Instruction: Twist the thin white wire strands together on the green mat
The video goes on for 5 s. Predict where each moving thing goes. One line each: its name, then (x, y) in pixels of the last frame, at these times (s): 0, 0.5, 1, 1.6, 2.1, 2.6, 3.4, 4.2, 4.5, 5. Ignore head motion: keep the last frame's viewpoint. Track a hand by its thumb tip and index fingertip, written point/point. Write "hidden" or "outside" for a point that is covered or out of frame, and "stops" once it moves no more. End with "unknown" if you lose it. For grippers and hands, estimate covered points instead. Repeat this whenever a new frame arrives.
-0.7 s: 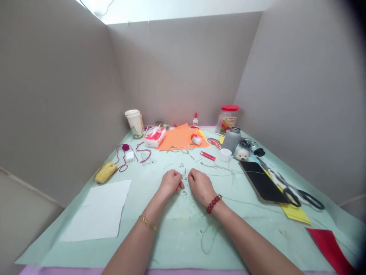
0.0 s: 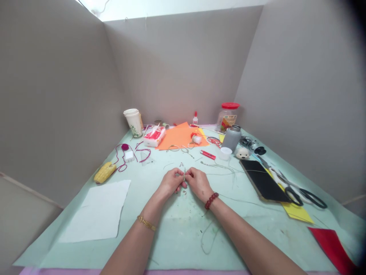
right hand: (189, 176)/(187, 179) (189, 176)/(186, 177) (188, 177)/(185, 176) (187, 176)/(188, 179) (204, 162)/(202, 163) (255, 161)/(251, 160) (195, 175)/(193, 179) (197, 167)/(196, 170) (197, 168)/(196, 169) (187, 174)/(187, 177)

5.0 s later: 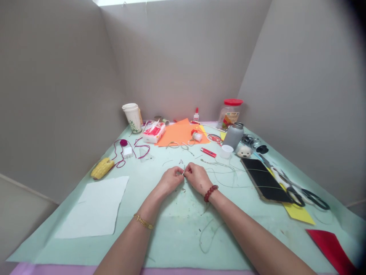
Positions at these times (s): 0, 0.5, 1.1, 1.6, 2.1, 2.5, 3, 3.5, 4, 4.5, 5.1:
left hand: (182, 178)/(184, 176) (183, 182)/(183, 176) (185, 162)/(185, 176) (182, 170)/(181, 174) stops
right hand: (187, 172)/(187, 174) (188, 173)/(187, 175) (189, 173)/(187, 175) (190, 172)/(188, 174) (189, 171)/(188, 173) (189, 171)/(188, 173) (189, 171)/(187, 174) (189, 170)/(187, 174) (189, 171)/(187, 174) (204, 180)/(203, 186) (200, 185)/(199, 190)

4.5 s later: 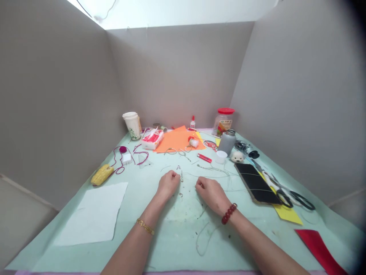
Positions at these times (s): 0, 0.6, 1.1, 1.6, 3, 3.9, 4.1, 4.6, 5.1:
right hand: (200, 185)/(199, 190) (196, 189)/(196, 194) (179, 187)/(177, 189) (188, 181)/(185, 186) (181, 180)/(179, 183) (184, 181)/(187, 185) (181, 182)/(184, 178) (210, 167)/(209, 172) (227, 173)/(223, 171)

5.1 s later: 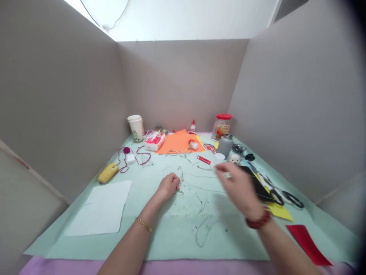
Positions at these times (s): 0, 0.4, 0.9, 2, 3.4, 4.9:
left hand: (178, 181)/(178, 184) (178, 179)/(178, 184) (180, 180)/(180, 183) (177, 181)/(179, 181) (176, 182)/(179, 181) (176, 182)/(182, 177)
right hand: (224, 172)/(221, 171) (183, 182)/(184, 184) (195, 178)/(194, 181) (185, 178)/(184, 177) stops

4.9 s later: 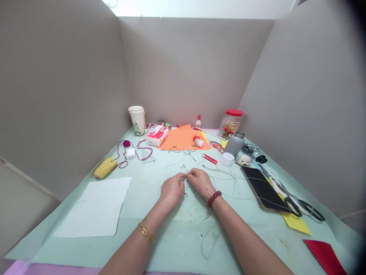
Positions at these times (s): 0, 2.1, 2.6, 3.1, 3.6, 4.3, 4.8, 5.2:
left hand: (179, 182)/(186, 176) (187, 177)/(186, 180) (188, 177)/(185, 178) (188, 177)/(185, 179) (184, 175)/(185, 179) unknown
right hand: (190, 176)/(189, 179) (186, 177)/(192, 176) (190, 179)/(191, 181) (193, 180)/(191, 183) (200, 178)/(199, 184) (192, 186)/(191, 192) (191, 180)/(188, 184) (190, 181)/(187, 182)

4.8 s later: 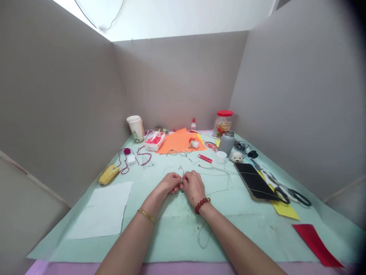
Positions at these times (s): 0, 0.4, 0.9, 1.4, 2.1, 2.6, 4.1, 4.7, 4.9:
left hand: (183, 183)/(182, 183) (183, 183)/(184, 183) (181, 180)/(181, 182) (181, 178)/(180, 182) (181, 180)/(180, 183) (180, 180)/(181, 184) (179, 181)/(183, 181) (181, 171)/(181, 175) (182, 172)/(182, 176)
right hand: (187, 179)/(185, 183) (187, 180)/(184, 181) (186, 180)/(184, 179) (184, 178)/(183, 182) (187, 180)/(193, 183) (257, 182)/(262, 190) (192, 176)/(190, 176) (188, 177)/(186, 179) (189, 177)/(187, 180)

